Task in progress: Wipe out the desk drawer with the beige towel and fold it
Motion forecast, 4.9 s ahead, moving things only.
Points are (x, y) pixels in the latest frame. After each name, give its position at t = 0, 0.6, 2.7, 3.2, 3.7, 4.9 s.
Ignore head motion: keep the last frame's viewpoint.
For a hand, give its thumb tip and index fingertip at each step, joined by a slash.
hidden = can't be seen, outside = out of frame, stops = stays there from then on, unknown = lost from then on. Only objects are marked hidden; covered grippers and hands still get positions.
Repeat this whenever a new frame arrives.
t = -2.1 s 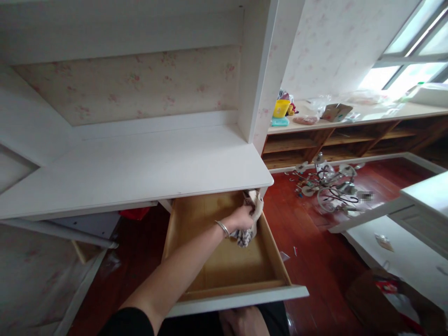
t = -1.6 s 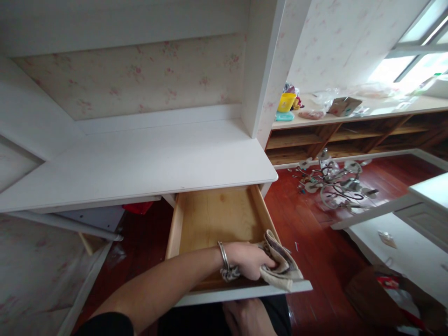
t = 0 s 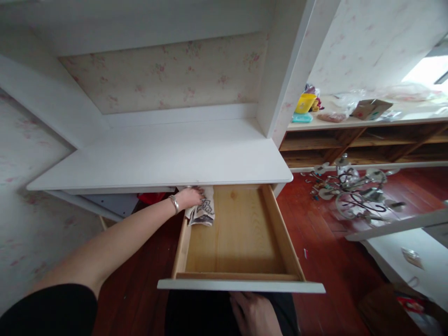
beige patterned towel: (202, 207) (199, 224) (317, 271) (280, 209) (267, 193) (180, 257)
wooden drawer with white front: (237, 237) (237, 237) (237, 237) (237, 237) (237, 237) (233, 199)
left hand: (198, 203)/(198, 209) (173, 224)/(195, 215) (310, 275)/(318, 273) (272, 215)/(280, 208) (262, 194)/(264, 193) (171, 251)/(182, 250)
right hand: (239, 302)/(230, 299) (240, 300)/(233, 302) (243, 305)/(234, 302) (241, 305)/(232, 301) (241, 301)/(232, 296) (228, 205)/(226, 204)

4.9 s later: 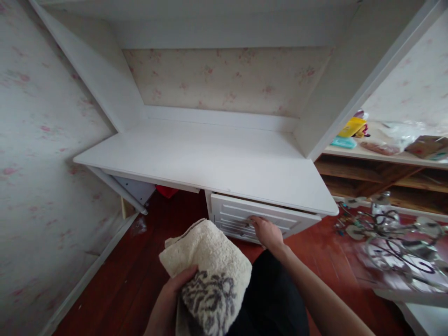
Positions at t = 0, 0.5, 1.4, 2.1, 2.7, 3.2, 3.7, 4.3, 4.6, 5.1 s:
beige patterned towel: (209, 273) (210, 256) (228, 204) (259, 206) (225, 204) (233, 203) (278, 214) (303, 223) (280, 223) (250, 221)
wooden drawer with white front: (260, 217) (256, 212) (268, 201) stops
left hand: (203, 264)/(208, 264) (210, 252)/(213, 251) (234, 200)/(232, 196) (275, 206)/(265, 195) (233, 204)/(230, 200) (234, 203)/(231, 197) (273, 212)/(273, 206) (299, 222)/(298, 217) (280, 223)/(278, 218) (250, 220)/(244, 215)
right hand: (254, 222)/(250, 220) (257, 218)/(253, 210) (318, 182)/(320, 183) stops

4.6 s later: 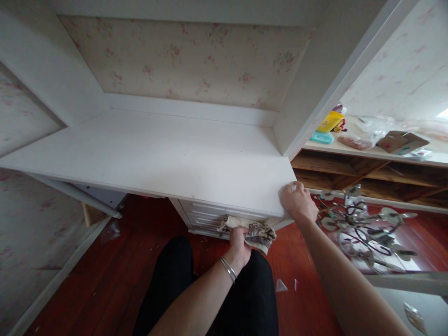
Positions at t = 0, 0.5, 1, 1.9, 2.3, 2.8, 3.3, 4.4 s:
beige patterned towel: (251, 231) (220, 228) (200, 219) (269, 234) (264, 235) (223, 228) (199, 218) (206, 161)
left hand: (251, 230)/(249, 225) (220, 228)/(215, 222) (200, 219)/(197, 215) (262, 231)/(267, 224) (258, 234)/(262, 229) (223, 227)/(220, 223) (200, 217)/(197, 209) (208, 176)/(211, 164)

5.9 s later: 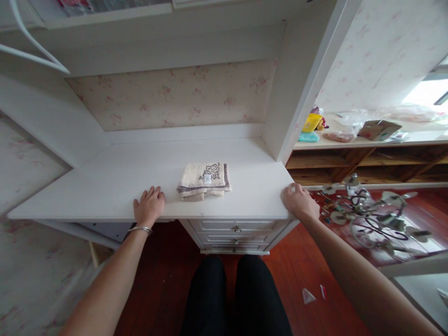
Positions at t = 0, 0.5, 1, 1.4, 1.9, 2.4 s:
left hand: (161, 192)/(160, 186) (160, 193)/(160, 187) (160, 193)/(160, 188) (191, 220)/(197, 217) (240, 233)/(242, 230) (238, 232)/(241, 234)

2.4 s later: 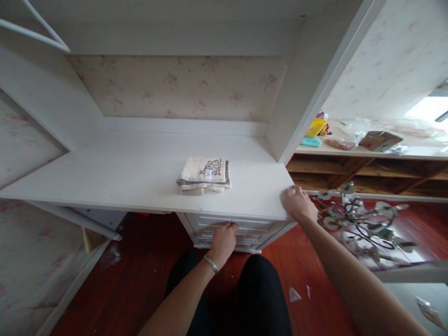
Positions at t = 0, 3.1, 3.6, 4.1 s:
beige patterned towel: (204, 175) (219, 212) (217, 235) (238, 237)
wooden drawer with white front: (232, 223) (237, 306) hidden hidden
left hand: (235, 230)/(237, 232) outside unknown
right hand: (289, 190)/(292, 189) (214, 233)/(198, 221) (208, 252)/(198, 236) (234, 256)/(221, 236)

